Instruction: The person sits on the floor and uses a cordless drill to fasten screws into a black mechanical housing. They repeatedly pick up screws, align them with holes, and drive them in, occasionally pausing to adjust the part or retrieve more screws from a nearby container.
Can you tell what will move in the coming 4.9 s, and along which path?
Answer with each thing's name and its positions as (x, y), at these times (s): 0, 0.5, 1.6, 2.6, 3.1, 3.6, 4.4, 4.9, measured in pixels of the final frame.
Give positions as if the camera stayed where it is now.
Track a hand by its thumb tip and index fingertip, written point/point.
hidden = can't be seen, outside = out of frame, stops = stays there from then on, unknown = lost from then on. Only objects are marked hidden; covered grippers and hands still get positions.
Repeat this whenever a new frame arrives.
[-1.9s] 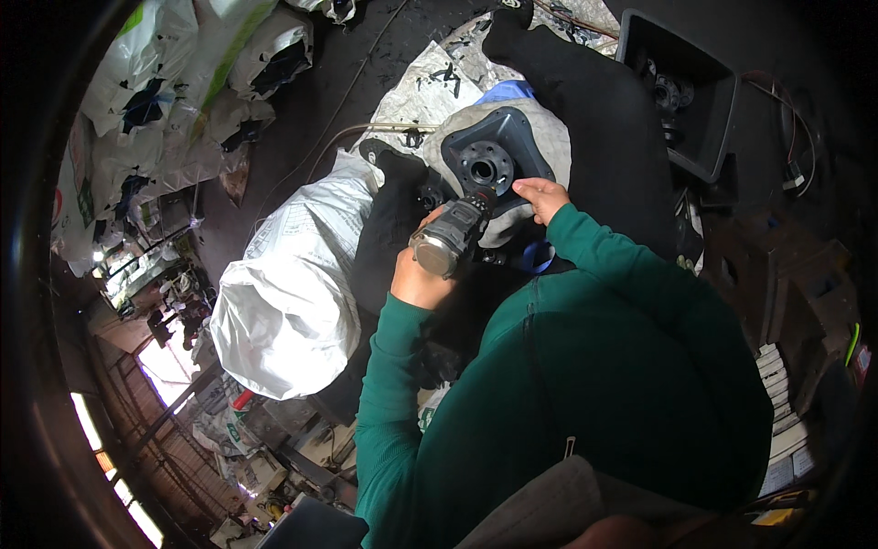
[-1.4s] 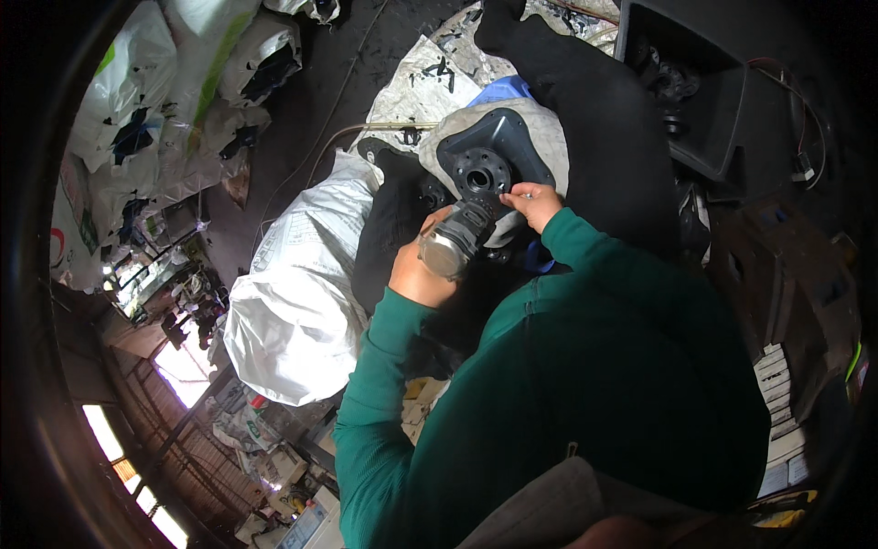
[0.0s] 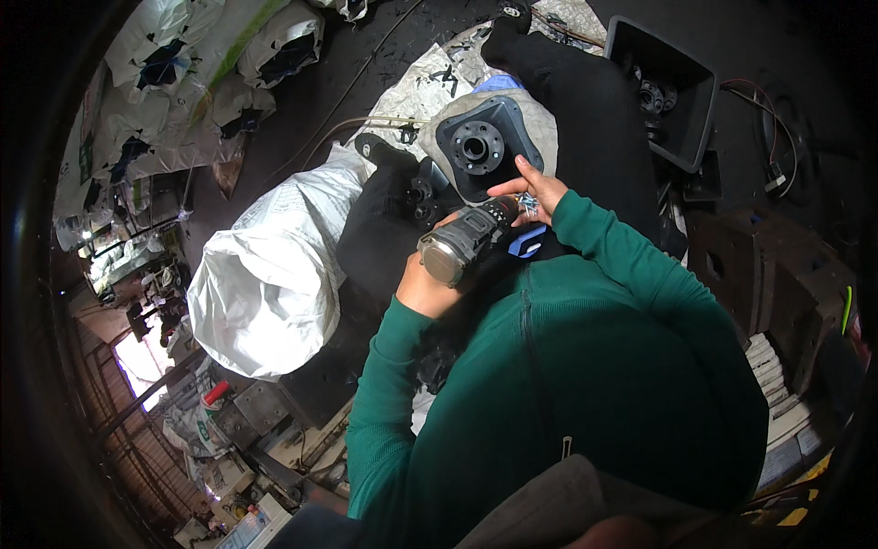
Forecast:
gray cordless drill: (464, 240) (447, 243) (409, 218) (419, 186) (427, 191) (421, 185) (476, 307) (472, 302)
black square housing with round flange: (484, 144) (484, 144) (484, 144) (484, 147) (483, 147) (482, 148) (398, 330) hidden
handful of silver screws: (527, 203) (534, 202) (531, 182) hidden hidden hidden hidden hidden
left hand: (474, 265)/(468, 223) (456, 271)/(452, 226) (424, 226)/(426, 182) (432, 189)/(429, 159) (430, 181)/(439, 137) (434, 197)/(433, 150) (488, 322)/(485, 307) (297, 233)/(294, 242)
right hand: (521, 159)/(494, 197) (512, 183)/(498, 181) (514, 156)/(501, 166) (493, 154)/(498, 161) (489, 160)/(494, 165) (491, 156)/(501, 157) (398, 330)/(404, 319) (382, 230)/(383, 238)

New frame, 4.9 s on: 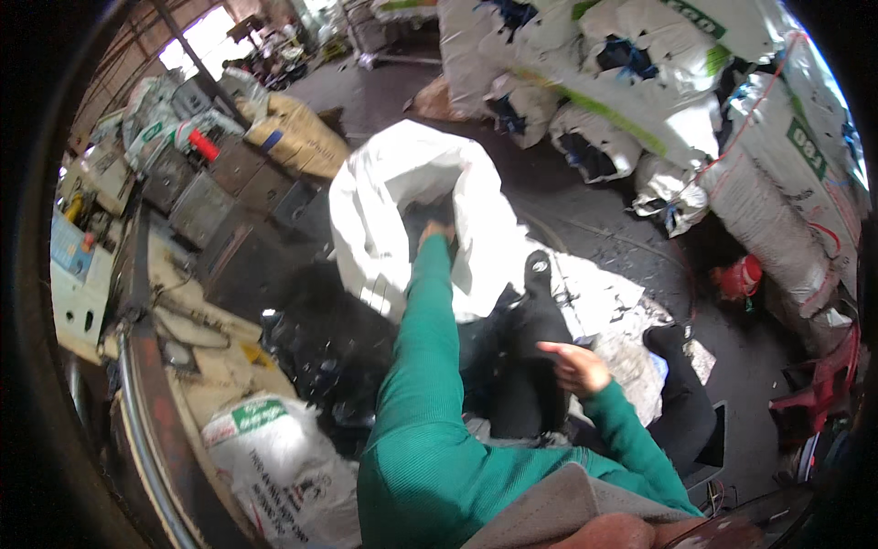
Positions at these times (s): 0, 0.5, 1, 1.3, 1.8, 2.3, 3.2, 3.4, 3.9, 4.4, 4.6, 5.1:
gray cordless drill: (493, 440) (496, 435) (496, 435) (496, 435) (496, 435) (505, 447) (555, 413) (571, 411) (560, 407) (558, 428) (559, 441) (574, 360)
black square plastic housing: hidden (433, 205) (611, 390) (622, 390) stops
black round flange with holes: hidden hidden hidden hidden (684, 441) (642, 386) (635, 390) (635, 390) (635, 390) (635, 390) (635, 390) (618, 387)
left hand: (452, 226)/(435, 221) (405, 236)/(395, 240) (618, 347)/(607, 347) (604, 343)/(614, 326) (561, 402)/(569, 390) (494, 458)/(535, 429) (585, 456)/(608, 410) (600, 451)/(622, 416) (590, 440)/(626, 403) (592, 443)/(621, 416) (590, 446)/(619, 419) (602, 392)/(625, 357)
right hand: (566, 353)/(547, 351) (688, 417)/(687, 401) (687, 471)/(683, 467) (676, 437)/(673, 444) (688, 442)/(689, 449) (643, 403)/(648, 394) (640, 421)/(632, 402) (646, 423)/(635, 405) (642, 418)/(636, 412) (635, 415)/(627, 411) (629, 412)/(617, 409) (633, 404)/(626, 403)

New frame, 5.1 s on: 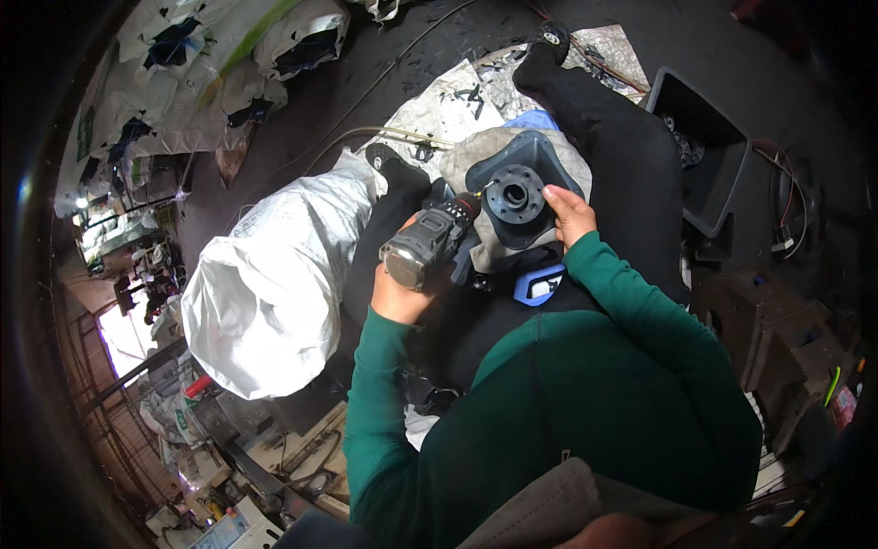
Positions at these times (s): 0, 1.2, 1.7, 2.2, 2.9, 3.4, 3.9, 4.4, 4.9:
gray cordless drill: (428, 242) (439, 211) (449, 205) (422, 219) (467, 317) (469, 305) (476, 304) (462, 249) (482, 235)
handful of silver screws: hidden hidden hidden hidden (555, 234) (545, 235) (541, 249) hidden hidden
left hand: (449, 270)/(429, 218) (438, 242)/(436, 210) (439, 249)/(437, 217) (432, 248)/(416, 205) (470, 318)/(481, 292) (474, 312)/(481, 283) (477, 316)/(473, 272) (464, 277)/(459, 230) (473, 263)/(478, 216)
right hand: (546, 193)/(545, 192) (516, 179)/(522, 179) (524, 185)/(530, 188) (523, 166)/(529, 163) (549, 203)/(532, 192) (538, 201)/(527, 192) (536, 213)/(522, 218) (545, 203)/(541, 207) (536, 202)/(531, 212)

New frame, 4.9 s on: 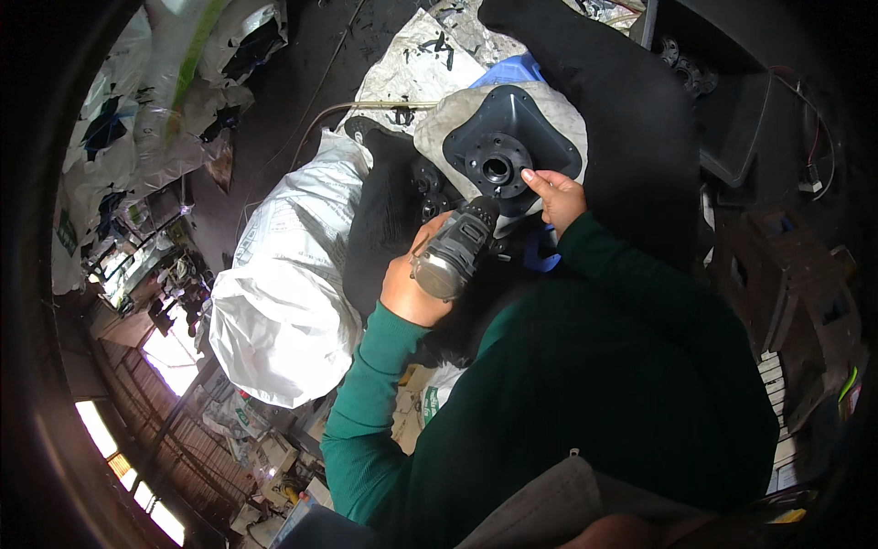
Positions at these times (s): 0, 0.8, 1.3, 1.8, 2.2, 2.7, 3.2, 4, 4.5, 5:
gray cordless drill: (456, 250) (467, 317) (484, 328) (470, 334) (445, 326) (451, 308) (467, 249) (483, 229) (465, 235) (480, 321)
handful of silver screws: hidden (569, 210) (559, 230) (539, 236) (553, 245) (541, 243) (552, 224) hidden hidden (563, 233)
left hand: (458, 266)/(454, 216) (482, 329)/(479, 294) (495, 340)/(493, 307) (480, 345)/(473, 311) (458, 335)/(459, 305) (460, 324)/(462, 291) (472, 272)/(472, 220) (477, 249)/(491, 200) (479, 275)/(477, 218) (491, 332)/(491, 299)
right hand: (525, 169)/(523, 177) (561, 183)/(539, 179) (545, 212)/(528, 189) (528, 219)/(508, 197) (536, 206)/(523, 219) (522, 206)/(511, 217) (534, 185)/(522, 188) (514, 186)/(510, 191) (518, 176)/(523, 178) (558, 214)/(530, 196)

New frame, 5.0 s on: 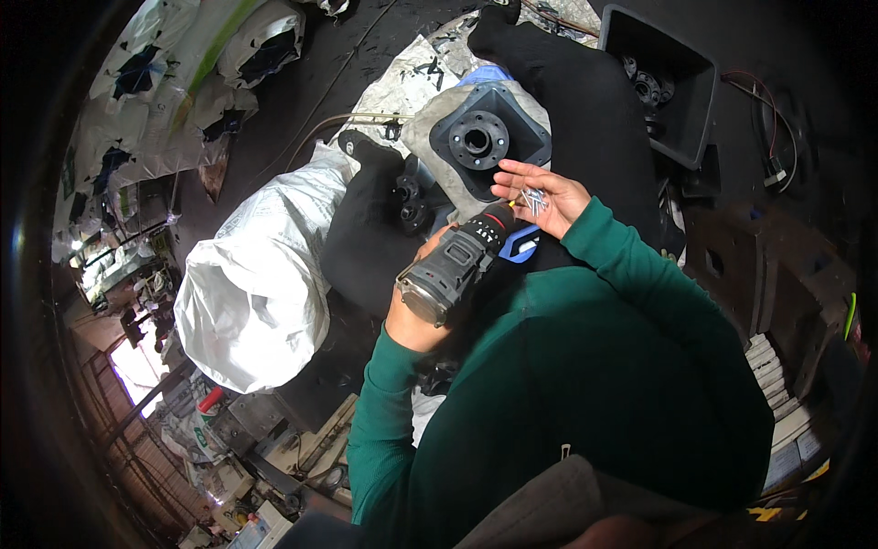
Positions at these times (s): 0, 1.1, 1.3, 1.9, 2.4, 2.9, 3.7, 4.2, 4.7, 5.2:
gray cordless drill: (451, 266) (429, 260) (414, 256) (411, 209) (411, 157) (420, 152) (483, 308) (463, 309) stops
black square plastic housing: (488, 140) (488, 140) (488, 140) (488, 140) (488, 135) (487, 136) (312, 250) hidden hidden hidden
black round flange with holes: (477, 140) (477, 140) (477, 140) (477, 140) (479, 145) (479, 145) (340, 278) hidden hidden hidden
left hand: (463, 282)/(464, 240) (440, 279)/(443, 240) (431, 269)/(437, 232) (414, 229)/(426, 181) (412, 186)/(410, 151) (417, 165)/(431, 126) (489, 323)/(463, 284) (364, 365)/(347, 342) (277, 267)/(272, 264) (273, 307)/(256, 293)
right hand: (527, 178)/(502, 167) (505, 178)/(493, 178) (507, 167)/(498, 169) (518, 159)/(504, 166) (492, 149)/(497, 148) (488, 151)/(487, 154) (366, 257)/(357, 245) (395, 316)/(398, 303) (464, 126)/(461, 129) (675, 77)/(665, 74)

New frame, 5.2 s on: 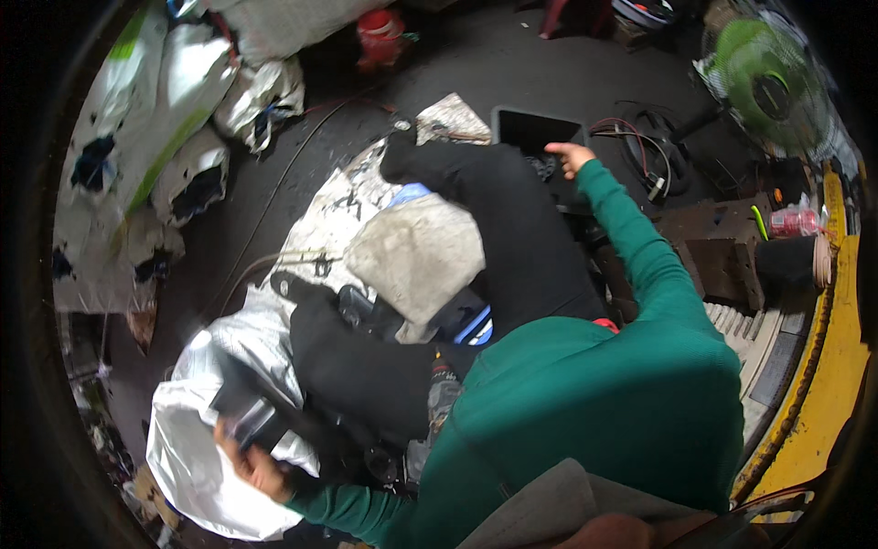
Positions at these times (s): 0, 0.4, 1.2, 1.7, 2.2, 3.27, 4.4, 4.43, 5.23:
gray cordless drill: (440, 398) (440, 398) (440, 398) (436, 417) (409, 361) (397, 371) (399, 362) (390, 359) (346, 293)
black square plastic housing: (240, 391) (419, 244) (411, 257) (411, 257) (411, 257) (411, 257) (411, 257) (411, 257) (408, 250)
black round flange with holes: hidden hidden (516, 133) (409, 254) (411, 255) (411, 255) (411, 255) (411, 255) (404, 251)
handful of silver screws: hidden hidden hidden hidden (458, 265) (470, 279) (476, 273) (479, 268) hidden
left hand: (256, 440)/(234, 426) (411, 269)/(403, 261) (438, 446)/(421, 409) (452, 428)/(412, 400) (442, 370)/(401, 336) (434, 387)/(380, 351) (416, 380)/(397, 341) (412, 376)/(391, 337) (366, 318)/(344, 295)
right hand: (555, 149)/(547, 150) (523, 186)/(536, 183) (519, 128)/(519, 119) (410, 247)/(402, 225) (444, 245)/(421, 242) (449, 272)/(433, 272) (451, 262)/(440, 269) (450, 252)/(440, 259) (405, 238)/(415, 247)

